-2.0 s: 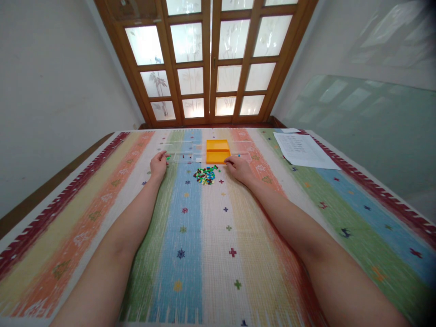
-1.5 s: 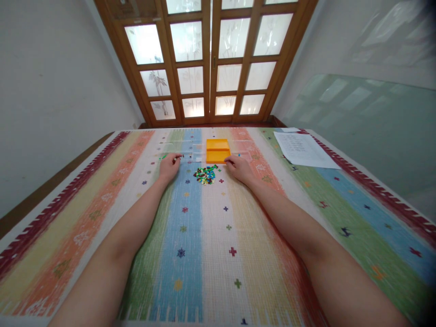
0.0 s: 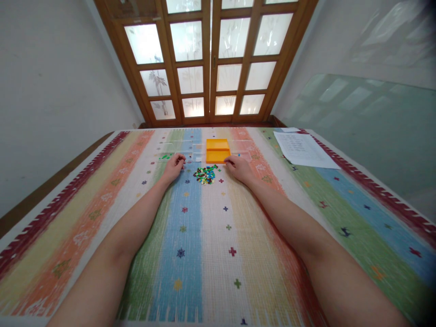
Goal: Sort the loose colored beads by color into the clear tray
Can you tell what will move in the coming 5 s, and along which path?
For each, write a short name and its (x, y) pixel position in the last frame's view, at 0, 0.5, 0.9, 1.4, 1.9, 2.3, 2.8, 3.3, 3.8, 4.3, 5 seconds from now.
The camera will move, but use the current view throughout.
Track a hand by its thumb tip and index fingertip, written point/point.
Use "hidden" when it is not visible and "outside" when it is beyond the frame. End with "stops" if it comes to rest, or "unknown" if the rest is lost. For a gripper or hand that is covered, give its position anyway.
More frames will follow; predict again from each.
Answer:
green bead: hidden hidden hidden hidden (195, 171) (192, 165) (170, 155) (167, 155) hidden hidden hidden
left hand: (184, 161)/(185, 160) (181, 158)/(181, 157) (179, 157)/(180, 152) (191, 170)/(193, 170) (195, 173)/(196, 174) (191, 168)/(192, 168) (170, 157)/(171, 156) (168, 157)/(169, 156) (195, 170)/(198, 171) (196, 173)/(198, 173) (194, 170)/(195, 170)
right hand: (228, 163)/(223, 163) (228, 163)/(223, 163) (228, 163)/(223, 163) (228, 163)/(223, 163) (227, 163)/(223, 163) (227, 164)/(223, 163) (228, 164)/(224, 164) (228, 164)/(223, 164) (220, 170)/(215, 170) stops

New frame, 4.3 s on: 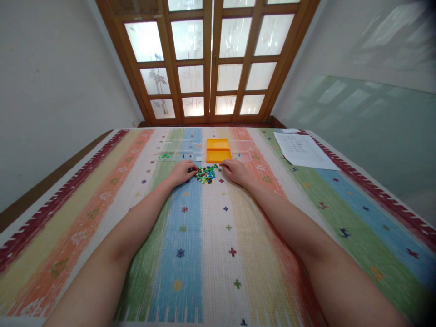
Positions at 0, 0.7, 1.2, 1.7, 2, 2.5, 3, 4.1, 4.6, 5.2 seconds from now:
blue bead: hidden hidden hidden (210, 169) (212, 167) (223, 154) (226, 155) stops
left hand: (196, 172)/(198, 172) (194, 169)/(195, 169) (200, 168)/(200, 168) (211, 172)/(208, 170) (209, 171)/(207, 170) (195, 168)/(197, 169) stops
right hand: (223, 167)/(219, 168) (222, 168)/(218, 169) (216, 171)/(212, 172) (212, 172)/(209, 172) (214, 170)/(213, 171) (225, 156)/(223, 156) stops

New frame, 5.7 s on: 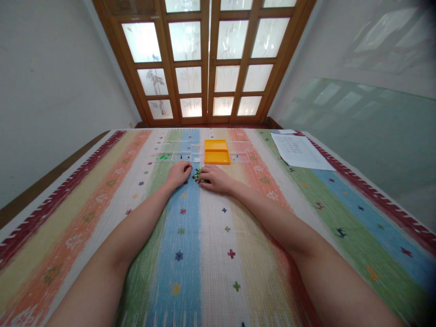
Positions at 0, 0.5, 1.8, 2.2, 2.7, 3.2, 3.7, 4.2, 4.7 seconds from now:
yellow bead: hidden (196, 180) (200, 166) (202, 153) (204, 156) hidden hidden hidden hidden
black bead: hidden hidden hidden hidden (194, 183) (194, 181) (193, 171) (180, 159) (180, 157)
left hand: (190, 168)/(192, 170) (191, 169)/(193, 171) (192, 169)/(194, 172) (192, 170)/(194, 171) (192, 170)/(193, 172) (193, 184)/(195, 182) (192, 174)/(192, 173) (180, 161)/(181, 159) (180, 161)/(182, 156)
right hand: (201, 183)/(199, 183) (198, 185)/(195, 183) (201, 169)/(200, 170) (204, 156)/(201, 155) (208, 157)/(204, 158) (213, 164)/(209, 165) (211, 167)/(207, 168) stops

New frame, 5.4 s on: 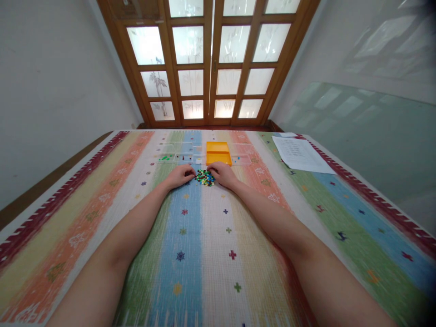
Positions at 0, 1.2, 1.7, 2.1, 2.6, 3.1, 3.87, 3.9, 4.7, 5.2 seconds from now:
black bead: (196, 174) (182, 159) hidden hidden hidden hidden hidden hidden hidden hidden
yellow bead: hidden hidden (196, 182) (199, 172) (202, 156) hidden hidden hidden hidden hidden
black bead: hidden hidden hidden hidden hidden hidden (197, 174) (197, 173) (181, 159) (181, 157)
left hand: (194, 177)/(195, 177) (181, 163)/(184, 157) (182, 163)/(182, 154) (188, 167)/(191, 163) (191, 170)/(195, 170) (194, 175)/(195, 176) (196, 177)/(197, 176) (196, 176)/(197, 175) (179, 161)/(183, 159) (179, 163)/(181, 155)
right hand: (211, 170)/(207, 171) (207, 173)/(203, 174) (197, 186)/(195, 186) (200, 174)/(199, 175) (203, 157)/(201, 159) (206, 167)/(205, 168) (204, 170)/(203, 171) stops

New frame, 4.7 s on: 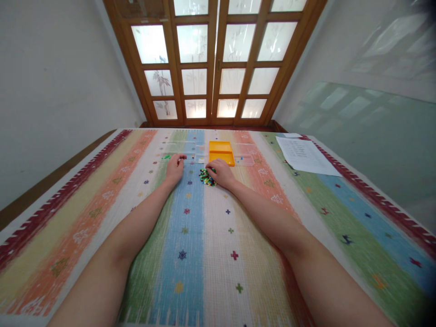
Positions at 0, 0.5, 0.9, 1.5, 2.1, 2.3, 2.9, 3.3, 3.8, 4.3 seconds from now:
blue bead: hidden hidden hidden (201, 177) (210, 163) (221, 156) (224, 155) hidden hidden hidden
left hand: (182, 161)/(186, 158) (182, 162)/(184, 154) (184, 163)/(187, 158) (185, 163)/(188, 159) (187, 165)/(191, 162) (192, 168)/(197, 168) (195, 172)/(199, 172) stops
right hand: (207, 169)/(206, 171) (207, 170)/(205, 171) (203, 177)/(199, 178) (202, 179)/(200, 179) (212, 165)/(210, 166) (223, 158)/(221, 159) (226, 158)/(223, 157) (211, 182)/(209, 181) (214, 181)/(210, 182) (210, 180)/(209, 181)

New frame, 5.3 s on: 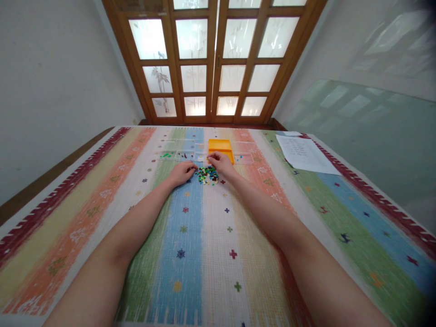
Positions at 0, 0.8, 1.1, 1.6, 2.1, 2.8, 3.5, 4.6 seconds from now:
small colored bead: hidden hidden hidden (198, 171) (198, 167) (208, 154) (214, 152) hidden
dark bead: hidden hidden hidden hidden hidden hidden (197, 171) (178, 154)
left hand: (195, 170)/(199, 171) (193, 168)/(196, 169) (190, 166)/(193, 166) (190, 166)/(194, 167) (191, 166)/(194, 167) (191, 167)/(195, 168) (196, 173)/(199, 173) (178, 156)/(179, 152)
right hand: (208, 158)/(208, 159) (206, 163)/(203, 163) (200, 171)/(199, 172) (199, 172)/(198, 172) (200, 169)/(198, 170) (208, 154)/(208, 156) (215, 152)/(213, 153) (218, 165)/(215, 167)

